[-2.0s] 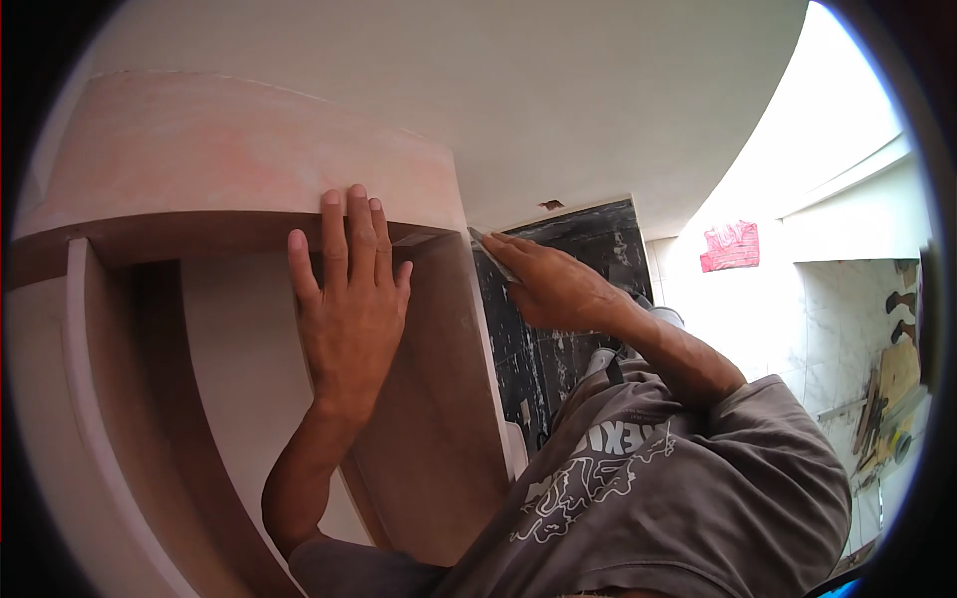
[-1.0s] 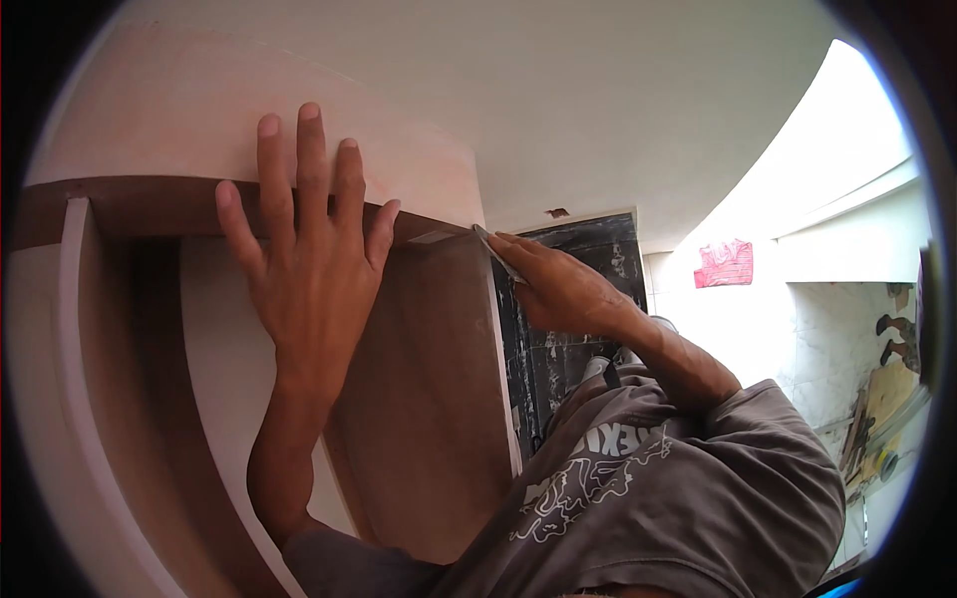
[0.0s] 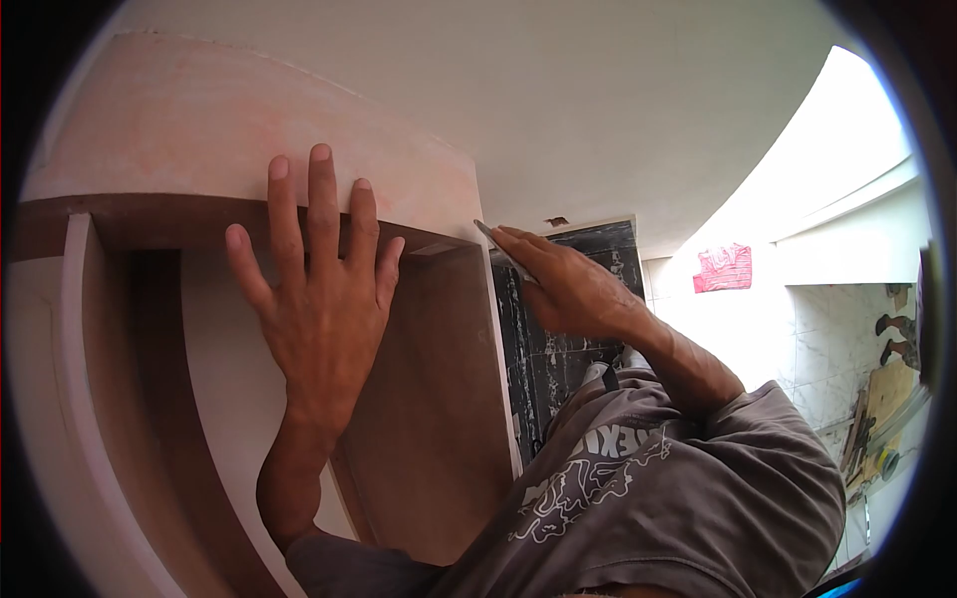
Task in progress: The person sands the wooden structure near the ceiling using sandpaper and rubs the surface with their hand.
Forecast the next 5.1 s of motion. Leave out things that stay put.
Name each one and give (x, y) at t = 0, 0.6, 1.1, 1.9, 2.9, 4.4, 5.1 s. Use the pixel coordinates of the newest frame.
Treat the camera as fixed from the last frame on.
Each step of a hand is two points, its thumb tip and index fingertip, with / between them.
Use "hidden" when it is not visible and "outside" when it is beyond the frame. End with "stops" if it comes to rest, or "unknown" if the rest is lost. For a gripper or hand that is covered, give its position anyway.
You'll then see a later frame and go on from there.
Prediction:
folded dark gray sandpaper: (507, 251) (495, 248) (417, 221) (435, 207) (369, 218) (431, 229) (399, 219)
left hand: (392, 243)/(357, 199) (389, 231)/(351, 188) (178, 308)/(165, 273) (204, 237)/(214, 193) (201, 244)/(212, 194) (211, 233)/(218, 189) (193, 252)/(203, 212)
right hand: (537, 283)/(498, 226) (526, 281)/(488, 223) (433, 262)/(396, 214) (418, 257)/(436, 178) (331, 286)/(371, 153) (443, 248)/(424, 195) (374, 281)/(405, 172)

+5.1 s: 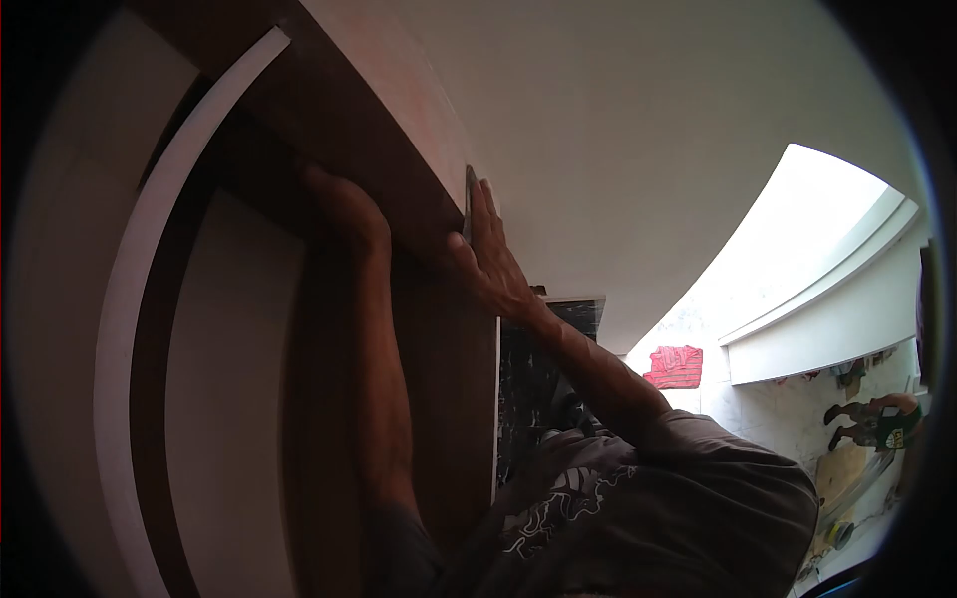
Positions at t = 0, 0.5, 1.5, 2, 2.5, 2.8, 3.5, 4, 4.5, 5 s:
folded dark gray sandpaper: (471, 209) (448, 166) (387, 62) (350, 15) (353, 14) outside outside outside outside (315, 1)
left hand: (301, 166)/(306, 149) (302, 172)/(304, 152) (293, 155)/(307, 126) (292, 153)/(313, 121) (301, 148)/(321, 118) (304, 146)/(320, 120) (302, 145)/(314, 119) (305, 150)/(319, 129) (304, 148)/(316, 125) (301, 150)/(312, 125)
right hand: (447, 241)/(478, 184) (432, 194)/(459, 154) (376, 140)/(388, 34) (295, 66)/outside (284, 104)/outside (327, 36)/outside (312, 31)/outside (305, 11)/outside (299, 20)/outside (295, 24)/outside

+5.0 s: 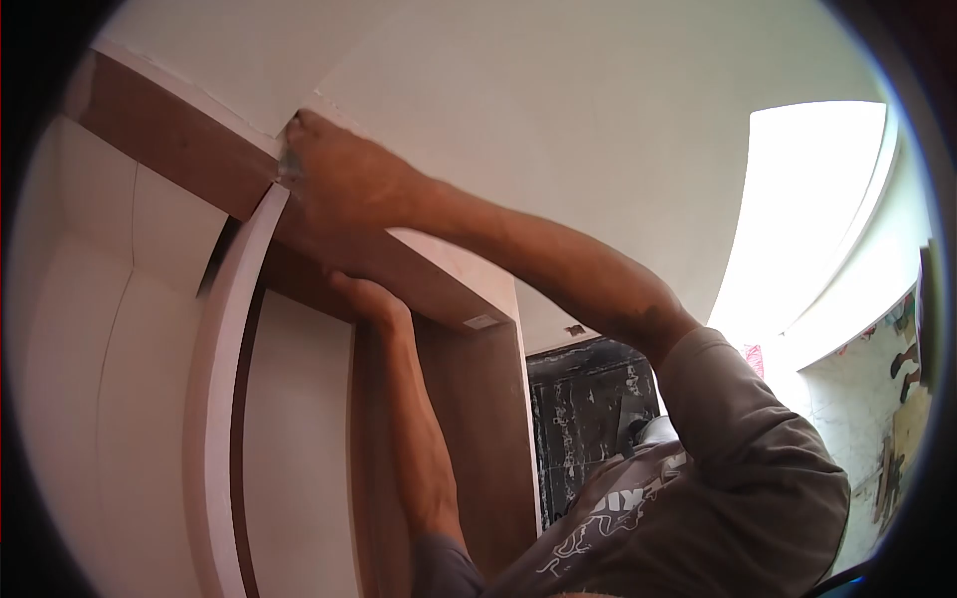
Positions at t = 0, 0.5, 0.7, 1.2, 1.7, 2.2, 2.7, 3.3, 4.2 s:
folded dark gray sandpaper: (293, 152) (303, 126) (301, 127) (301, 121) (292, 144) (291, 161) (295, 153) (311, 149) (324, 175)
right hand: (285, 179)/(302, 126) (306, 157)/(311, 119) (290, 177)/(301, 136) (306, 175)/(314, 133) (282, 202)/(303, 149) (294, 197)/(299, 145) (293, 189)/(304, 136) (314, 217)/(309, 144) (315, 225)/(311, 133)

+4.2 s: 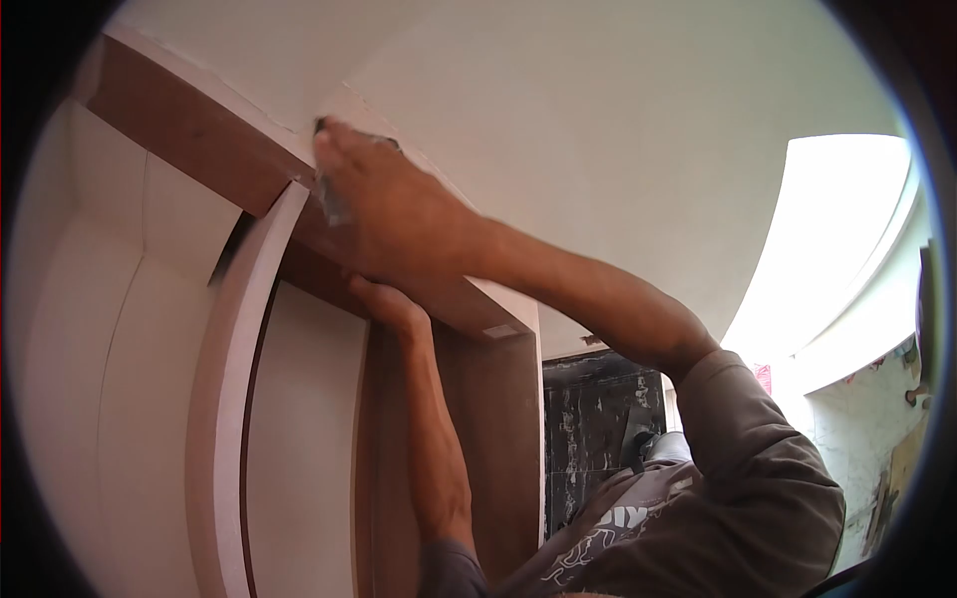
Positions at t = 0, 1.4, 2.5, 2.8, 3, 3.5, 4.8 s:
folded dark gray sandpaper: (344, 172) (501, 224) (543, 211) (562, 209) (573, 207) (576, 215) (482, 128)
left hand: (345, 266)/(362, 241) (505, 221)/(469, 178) (431, 155)/(390, 96) (478, 207)/(438, 152) (481, 221)/(445, 165) (462, 203)/(429, 147) (491, 240)/(461, 190)
right hand: (333, 226)/(332, 126) (513, 237)/(489, 204) (555, 205)/(520, 177) (571, 203)/(541, 179) (583, 198)/(551, 177) (589, 204)/(556, 187) (508, 153)/(475, 102)

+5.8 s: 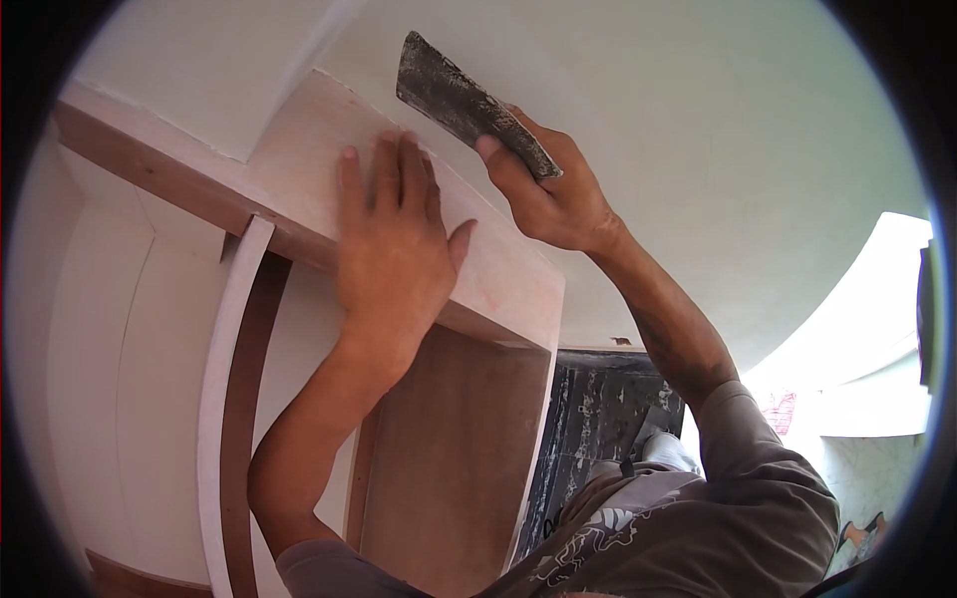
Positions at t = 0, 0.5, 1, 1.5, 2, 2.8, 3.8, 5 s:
folded dark gray sandpaper: (470, 108) (470, 103) (379, 154) (360, 182) (379, 196) (409, 215) (323, 164) (347, 179)
left hand: (462, 219)/(421, 159) (462, 213)/(420, 159) (483, 310)/(467, 271) (272, 267)/(295, 224) (282, 270)/(297, 231) (278, 273)/(295, 234) (273, 273)/(291, 232) (280, 276)/(299, 237)
right hand: (490, 156)/(456, 101) (482, 140)/(457, 99) (420, 202)/(368, 119) (410, 235)/(360, 151) (401, 242)/(362, 167) (428, 251)/(387, 179) (374, 222)/(331, 143) (404, 233)/(342, 155)

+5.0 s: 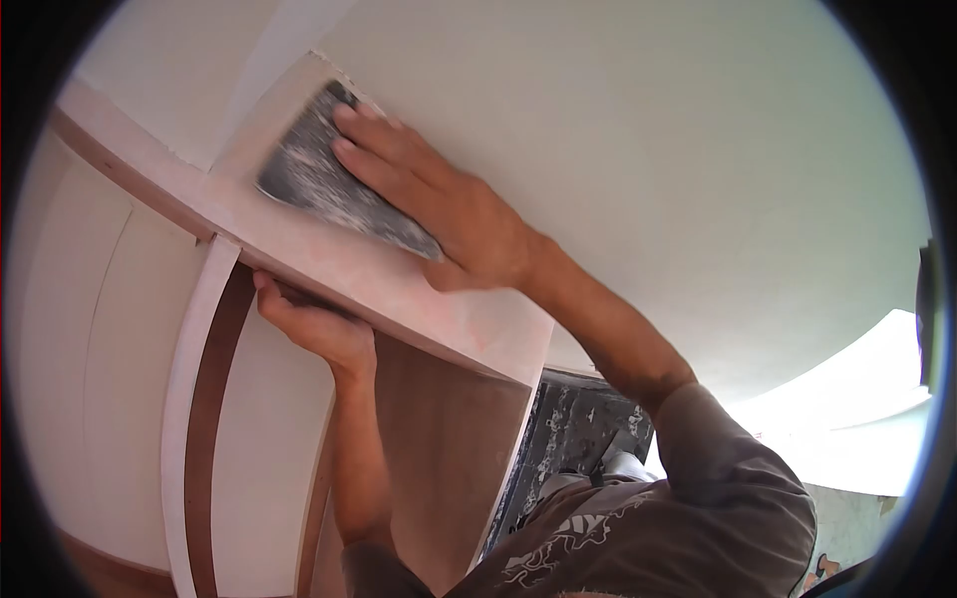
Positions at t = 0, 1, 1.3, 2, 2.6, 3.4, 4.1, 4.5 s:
folded dark gray sandpaper: (345, 175) (427, 239) (427, 237) (319, 163) (444, 260) (418, 234) (313, 160) (311, 146)
left hand: (251, 280)/(278, 229) (238, 276)/(262, 220) (254, 282)/(275, 230) (259, 290)/(281, 239) (250, 278)/(273, 223) (252, 272)/(278, 220) (251, 274)/(274, 224) (231, 273)/(250, 223)
right hand: (408, 252)/(344, 144) (459, 311)/(423, 211) (451, 316)/(421, 209) (373, 241)/(317, 137) (470, 330)/(429, 231) (452, 285)/(408, 204) (372, 272)/(329, 133) (392, 216)/(308, 118)

